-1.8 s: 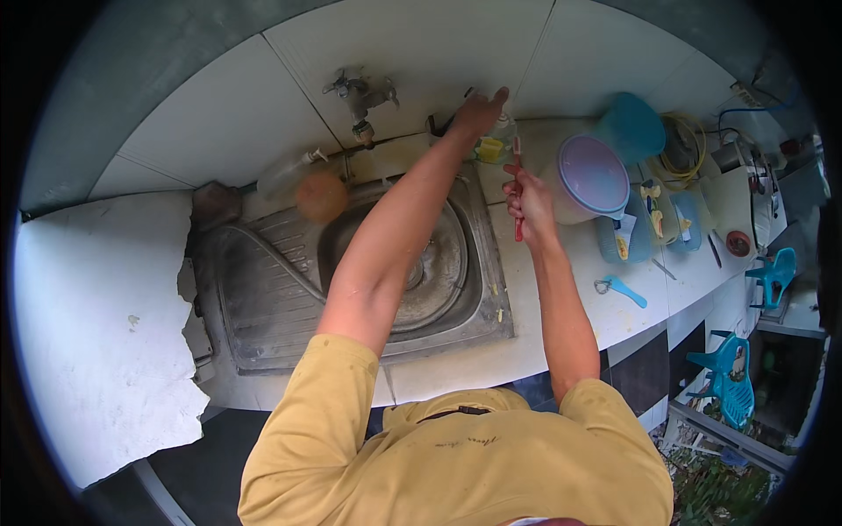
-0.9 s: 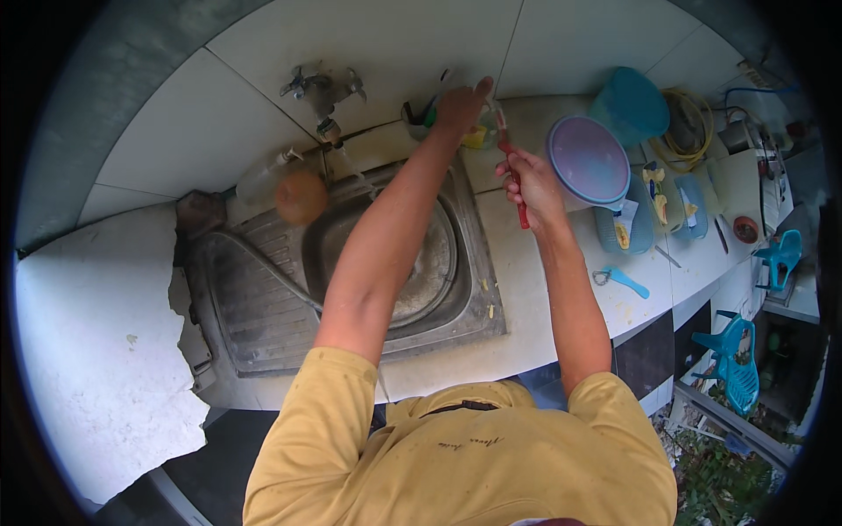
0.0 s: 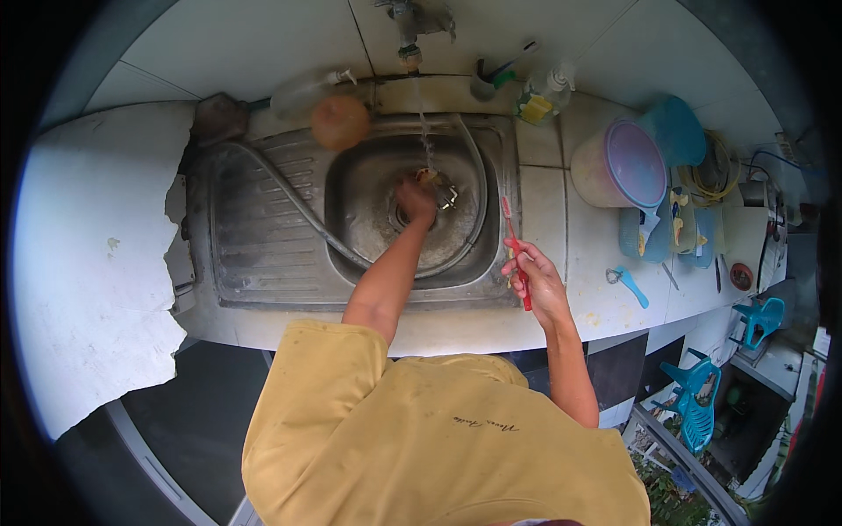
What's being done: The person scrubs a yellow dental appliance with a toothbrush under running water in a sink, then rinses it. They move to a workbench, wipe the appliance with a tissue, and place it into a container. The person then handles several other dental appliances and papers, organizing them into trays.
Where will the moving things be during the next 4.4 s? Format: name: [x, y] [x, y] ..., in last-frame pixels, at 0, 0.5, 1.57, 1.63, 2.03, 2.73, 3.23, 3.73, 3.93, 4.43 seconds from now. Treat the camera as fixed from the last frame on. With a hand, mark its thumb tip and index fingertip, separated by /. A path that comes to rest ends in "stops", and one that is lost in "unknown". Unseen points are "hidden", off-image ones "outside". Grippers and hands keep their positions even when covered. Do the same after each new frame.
red toothbrush: [517, 254] [483, 214] [439, 206] [437, 199] [444, 181] [449, 195] [451, 182] [450, 195] [480, 189] [580, 54]
yellow dental model on metal articulator: [435, 187] [439, 194] [419, 181] [424, 185] [428, 162] [431, 167] [438, 176] [431, 190] [430, 192] [490, 174]
left hand: [429, 181]/[413, 176] [437, 177]/[443, 177] [404, 177]/[418, 173] [407, 173]/[421, 171] [416, 148]/[430, 153] [421, 156]/[434, 163] [422, 157]/[435, 158] [420, 163]/[437, 167] [416, 166]/[433, 172] [489, 152]/[507, 165]
right hand: [521, 253]/[507, 243] [493, 233]/[485, 209] [455, 243]/[444, 217] [451, 228]/[441, 201] [454, 198]/[444, 176] [459, 208]/[451, 188] [458, 194]/[451, 176] [463, 206]/[453, 189] [490, 201]/[482, 184] [572, 67]/[572, 58]

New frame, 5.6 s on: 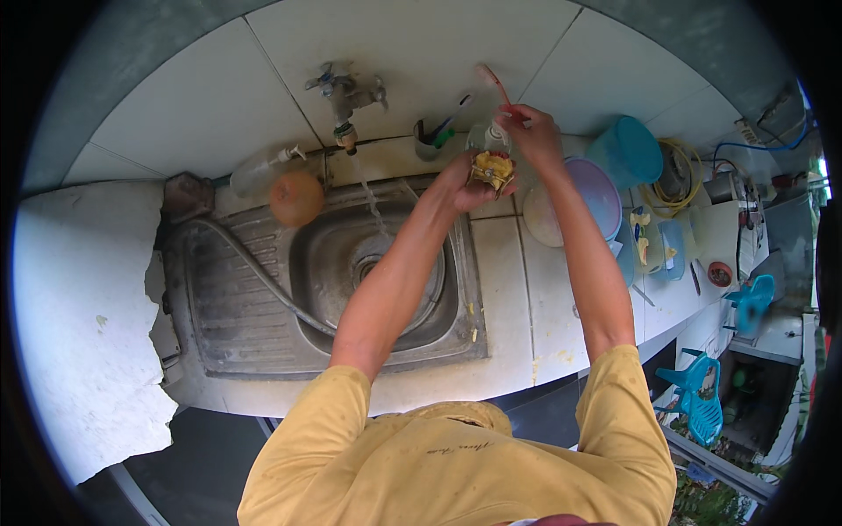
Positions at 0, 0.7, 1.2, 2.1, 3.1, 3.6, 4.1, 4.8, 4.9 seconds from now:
red toothbrush: [508, 104] [451, 244] [418, 258] [414, 280] [404, 261] [406, 260] [473, 300] [518, 175] [519, 177]
yellow dental model on metal articulator: [492, 171] [414, 251] [408, 266] [395, 274] [392, 259] [390, 262] [397, 234] hidden hidden
left hand: [481, 150]/[504, 155] [412, 229]/[433, 236] [384, 246]/[406, 239] [385, 254]/[406, 252] [376, 243]/[394, 241] [373, 246]/[392, 245] [386, 218]/[399, 219] [454, 174]/[491, 115] [453, 168]/[495, 114]
right hand: [507, 114]/[509, 106] [489, 258]/[461, 247] [442, 281]/[421, 262] [431, 295]/[416, 277] [422, 279]/[407, 259] [418, 275]/[405, 257] [480, 313]/[475, 293] [524, 191]/[517, 182] [522, 190]/[515, 181]

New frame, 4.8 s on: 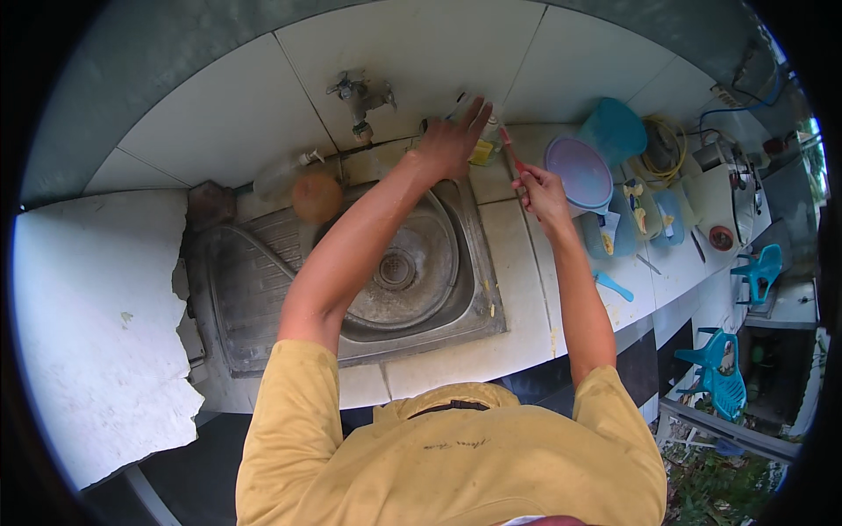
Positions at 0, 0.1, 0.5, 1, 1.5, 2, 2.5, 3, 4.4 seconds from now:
red toothbrush: [516, 159] [517, 161] [514, 168] [512, 187] [436, 228] [412, 249] [420, 262] [390, 251] [403, 251]
yellow dental model on metal articulator: hidden hidden hidden [439, 162] [398, 222] [388, 226] [375, 240] [352, 239] [375, 250]
left hand: [460, 163]/[486, 108] [459, 158]/[489, 107] [462, 151]/[489, 116] [453, 146]/[445, 135] [371, 201]/[397, 194] [356, 207]/[385, 204] [356, 225]/[372, 216] [350, 233]/[350, 209] [347, 222]/[366, 220]
right hand: [523, 172]/[516, 167] [521, 171]/[514, 166] [520, 174]/[511, 171] [522, 202]/[510, 187] [463, 258]/[437, 227] [439, 274]/[416, 247] [443, 288]/[422, 259] [412, 277]/[391, 247] [422, 270]/[403, 245]

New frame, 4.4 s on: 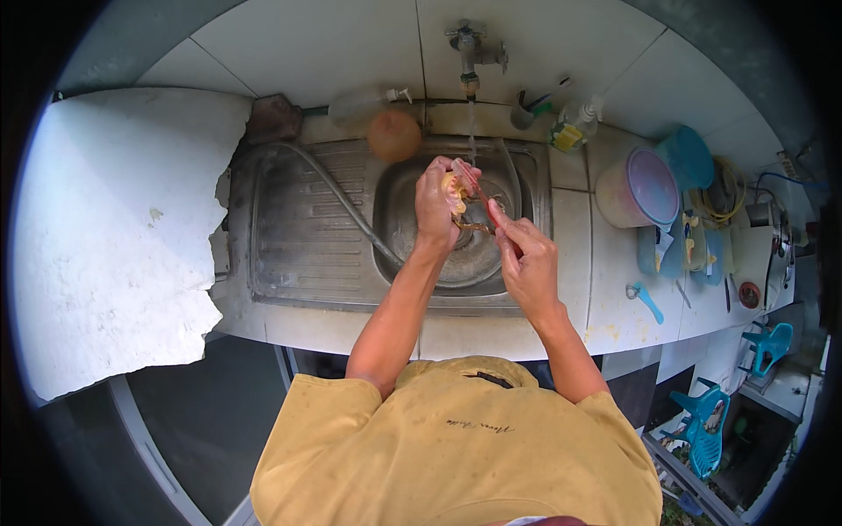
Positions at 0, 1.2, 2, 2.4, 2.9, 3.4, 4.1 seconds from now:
red toothbrush: [491, 206] [489, 198] [505, 167] [499, 168] [496, 177] [520, 204] [602, 167]
yellow dental model on metal articulator: [459, 199] [463, 187] [474, 157] [477, 169] [479, 183] [469, 183] hidden
left hand: [438, 163]/[458, 167] [443, 164]/[458, 160] [463, 144]/[482, 144] [465, 153]/[480, 151] [471, 160]/[482, 163] [460, 168]/[473, 165] [554, 141]/[586, 102]
right hand: [502, 231]/[493, 200] [503, 227]/[493, 196] [524, 186]/[512, 165] [510, 184]/[498, 164] [508, 196]/[498, 178] [529, 225]/[523, 207] [607, 180]/[598, 170]

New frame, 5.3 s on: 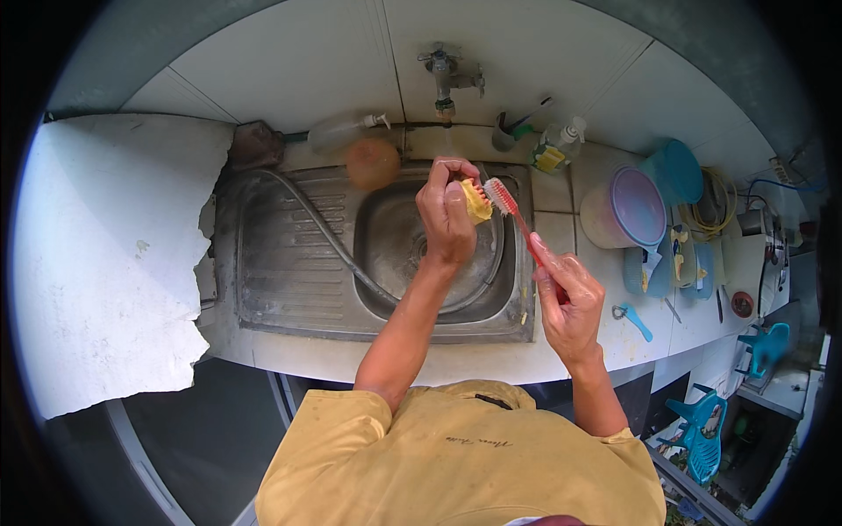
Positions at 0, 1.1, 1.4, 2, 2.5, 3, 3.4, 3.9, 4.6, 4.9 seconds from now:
red toothbrush: [524, 230] [479, 236] [478, 247] [495, 217] [467, 238] [468, 243] [492, 251] [498, 242] [463, 233] [438, 261]
yellow dental model on metal articulator: [475, 200] [426, 203] [426, 211] [429, 223] [437, 237] [438, 242] [440, 235] [408, 217] [387, 195] [398, 201]
left hand: [453, 181]/[470, 175] [407, 190]/[416, 159] [407, 192]/[418, 169] [412, 187]/[436, 186] [424, 193]/[439, 195] [433, 195]/[447, 202] [433, 204]/[448, 202] [377, 191]/[423, 201] [375, 201]/[411, 181] [372, 194]/[396, 180]
right hand: [542, 273]/[536, 234] [502, 277]/[487, 240] [500, 288]/[486, 253] [513, 246]/[502, 217] [502, 271]/[479, 240] [498, 280]/[480, 246] [512, 281]/[500, 248] [515, 267]/[503, 239] [499, 268]/[473, 233] [470, 297]/[448, 265]

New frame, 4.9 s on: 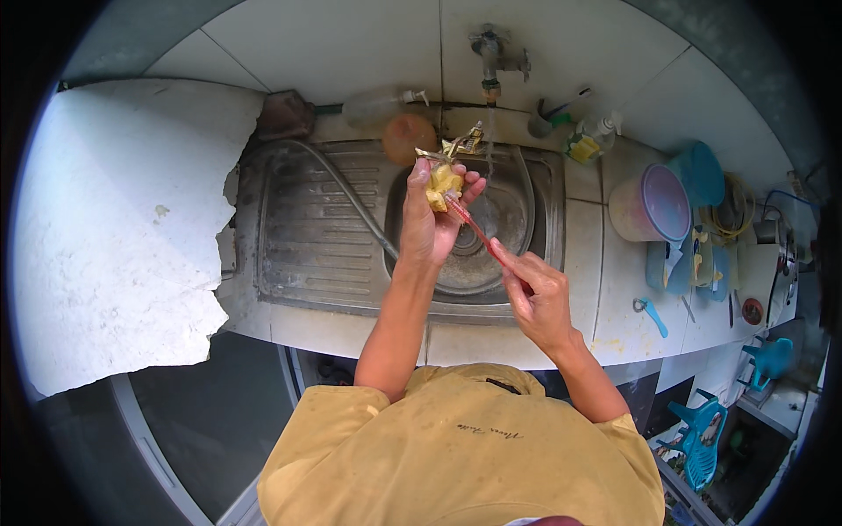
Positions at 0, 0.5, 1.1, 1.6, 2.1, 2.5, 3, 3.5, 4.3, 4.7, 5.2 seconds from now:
red toothbrush: [483, 237] [495, 210] [492, 231] [497, 209] [500, 213] [510, 240] [494, 217] [487, 210] [493, 200] [539, 263] [508, 209]
yellow dental model on metal articulator: [446, 174] [454, 164] [454, 167] [456, 165] [460, 167] [461, 168] [444, 170] [438, 161] [457, 166] [478, 168] [473, 176]
left hand: [421, 164]/[444, 153] [444, 160]/[463, 151] [440, 161]/[460, 151] [442, 162]/[461, 156] [447, 160]/[470, 152] [447, 158]/[470, 152] [451, 163]/[446, 138] [448, 159]/[443, 146] [463, 162]/[466, 159] [470, 160]/[484, 160] [471, 173]/[480, 169]
right hand: [510, 275]/[494, 241] [504, 265]/[496, 230] [506, 261]/[499, 229] [509, 242]/[503, 208] [511, 246]/[506, 215] [524, 264]/[517, 234] [502, 253]/[500, 224] [497, 243]/[495, 208] [505, 234]/[503, 204] [545, 280]/[544, 262] [516, 218]/[508, 212]

